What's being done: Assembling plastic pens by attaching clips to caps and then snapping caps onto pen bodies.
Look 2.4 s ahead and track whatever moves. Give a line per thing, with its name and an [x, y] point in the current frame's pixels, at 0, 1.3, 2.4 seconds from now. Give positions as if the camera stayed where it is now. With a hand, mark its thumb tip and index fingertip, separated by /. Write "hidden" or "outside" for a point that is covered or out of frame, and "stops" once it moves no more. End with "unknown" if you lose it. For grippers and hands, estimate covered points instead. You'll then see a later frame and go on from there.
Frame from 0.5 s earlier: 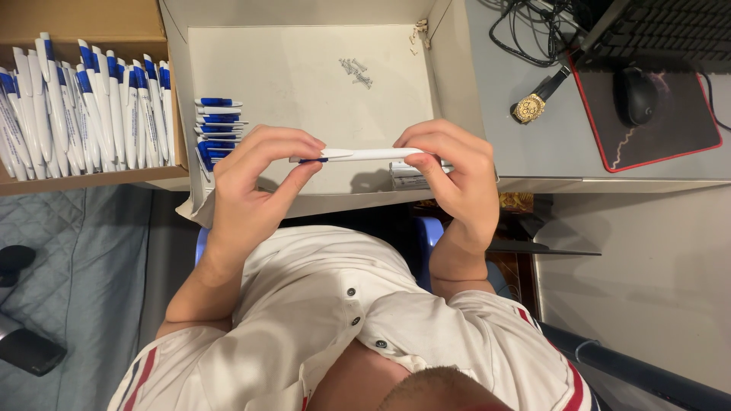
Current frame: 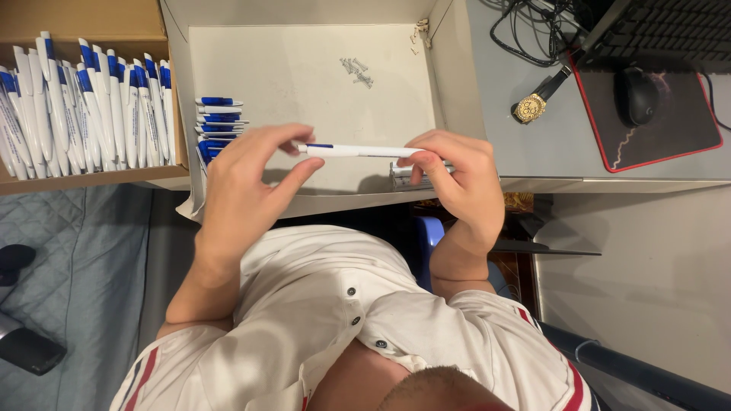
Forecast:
white pen with blue cap: [365, 151] [369, 168] [362, 166]
left hand: [320, 158]/[313, 136] [313, 174]/[320, 163] [311, 172]/[309, 162]
right hand: [417, 145]/[406, 170] [420, 161]/[409, 178] [409, 162]/[401, 156]

